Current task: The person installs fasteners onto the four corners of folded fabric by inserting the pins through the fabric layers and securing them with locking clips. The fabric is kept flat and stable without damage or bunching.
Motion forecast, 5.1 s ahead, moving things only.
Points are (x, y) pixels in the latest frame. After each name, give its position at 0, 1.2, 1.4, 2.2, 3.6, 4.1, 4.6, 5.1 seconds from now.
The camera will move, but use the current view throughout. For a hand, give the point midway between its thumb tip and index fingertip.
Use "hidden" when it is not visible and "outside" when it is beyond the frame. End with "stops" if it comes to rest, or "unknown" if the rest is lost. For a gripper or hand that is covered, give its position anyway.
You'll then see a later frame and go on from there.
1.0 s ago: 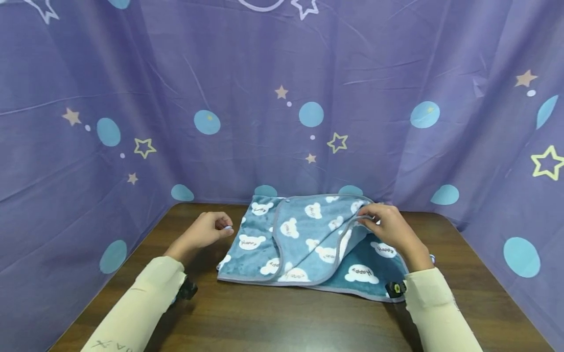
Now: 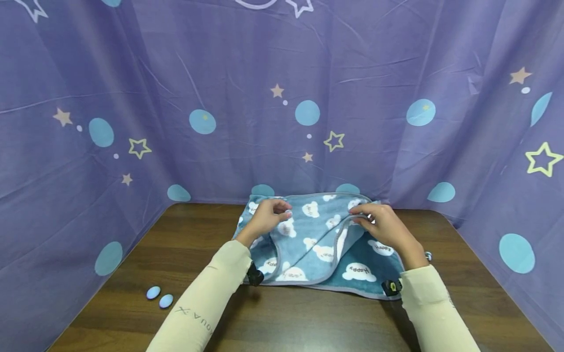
light blue oval clip: (288, 213) (336, 209) (338, 209) (338, 209) (346, 213) hidden hidden hidden
left hand: (285, 211) (331, 209) (333, 208) (333, 210) (340, 215) (345, 227) (335, 219) (301, 201)
right hand: (346, 219) (340, 221) (340, 221) (339, 221) (346, 219) (351, 219) (362, 219) (395, 236)

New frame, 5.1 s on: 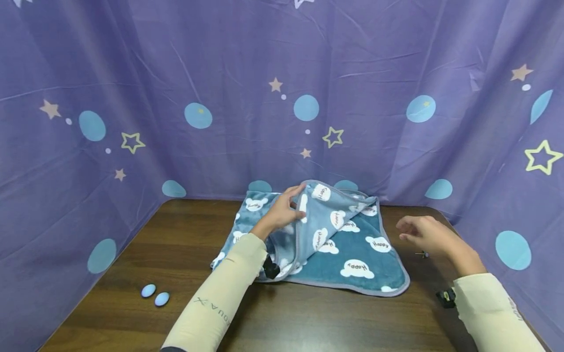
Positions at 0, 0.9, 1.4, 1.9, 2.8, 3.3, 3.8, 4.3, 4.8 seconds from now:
blue-headed pin: (425, 254) (425, 254) (424, 250) (422, 252) hidden hidden (393, 226) (367, 219) hidden
left hand: (299, 198) (272, 208) (273, 210) (315, 222) (366, 288) (365, 264) (348, 229) (335, 212) (334, 208)
right hand: (393, 233) (419, 255) (419, 250) (417, 253) (409, 243) (402, 242) (388, 229) (365, 222) (354, 218)

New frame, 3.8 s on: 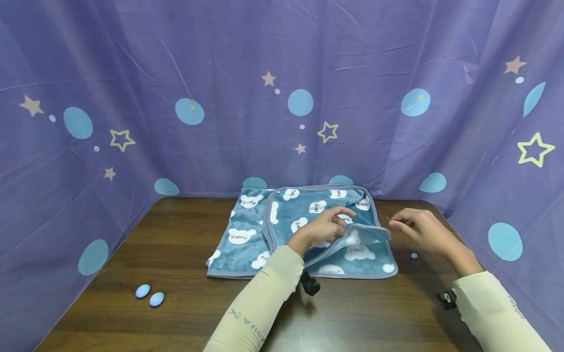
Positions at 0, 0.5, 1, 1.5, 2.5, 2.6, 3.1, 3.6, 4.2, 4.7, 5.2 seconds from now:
blue-headed pin: (389, 221) (364, 215) hidden hidden hidden hidden hidden hidden hidden hidden hidden
left hand: (344, 225) (331, 208) (330, 204) (339, 213) (340, 214) (341, 215) (325, 216) (271, 233) (221, 250) (177, 268) (151, 291)
right hand: (384, 224) (361, 218) (350, 214) (348, 204) (355, 199) (351, 196) (353, 203) stops

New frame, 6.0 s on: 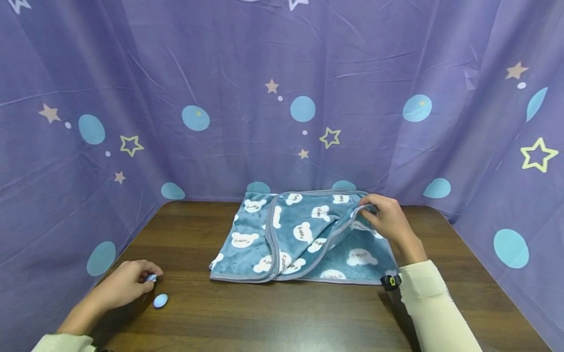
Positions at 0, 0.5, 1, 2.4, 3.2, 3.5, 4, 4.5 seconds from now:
light blue oval clip: (152, 279) (175, 252) (210, 234) (287, 214) (324, 206) (332, 207) stops
left hand: (151, 280) (175, 252) (209, 234) (285, 215) (320, 205) (328, 205) stops
right hand: (354, 210) (354, 211) (353, 212) (344, 219) (340, 220) stops

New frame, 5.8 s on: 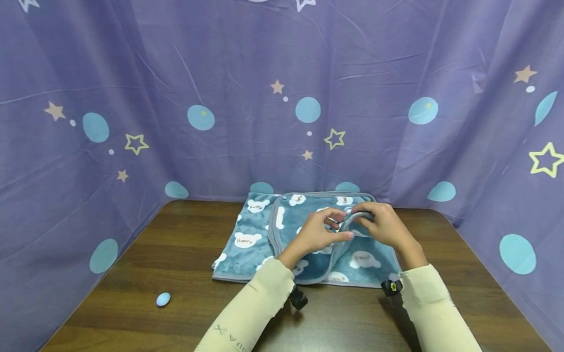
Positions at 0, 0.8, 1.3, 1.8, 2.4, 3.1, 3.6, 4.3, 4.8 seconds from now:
blue-headed pin: hidden hidden (421, 264) (421, 264) (421, 264) (422, 263) (422, 261) (409, 257) (399, 254)
left hand: (342, 224) (337, 223) (312, 200) (283, 195) (273, 207) (275, 210) (288, 214) (336, 261) (346, 285)
right hand: (347, 217) (350, 223) (379, 226) (401, 249) (410, 264) (415, 266) (416, 265) (402, 261) (391, 256)

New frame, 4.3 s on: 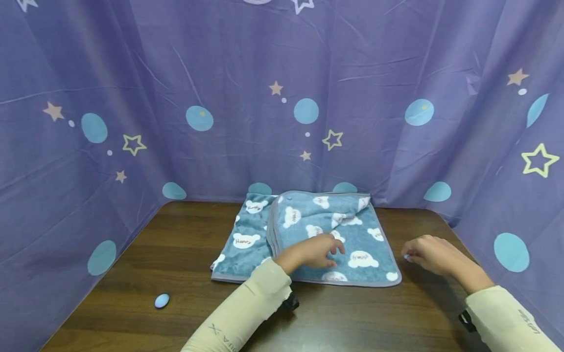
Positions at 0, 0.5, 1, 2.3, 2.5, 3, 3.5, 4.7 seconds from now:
teal bear-print blanket: (308, 240) (308, 240) (307, 237) (299, 234) stops
blue-headed pin: (406, 256) (396, 253) (388, 247) (374, 216) (371, 217) (368, 219) (367, 213) hidden
left hand: (334, 260) (344, 285) (347, 277) (350, 221) (345, 215) (343, 209) (351, 217) (279, 245)
right hand: (399, 260) (389, 256) (382, 250) (367, 218) (365, 217) (360, 219) (361, 213) (363, 211)

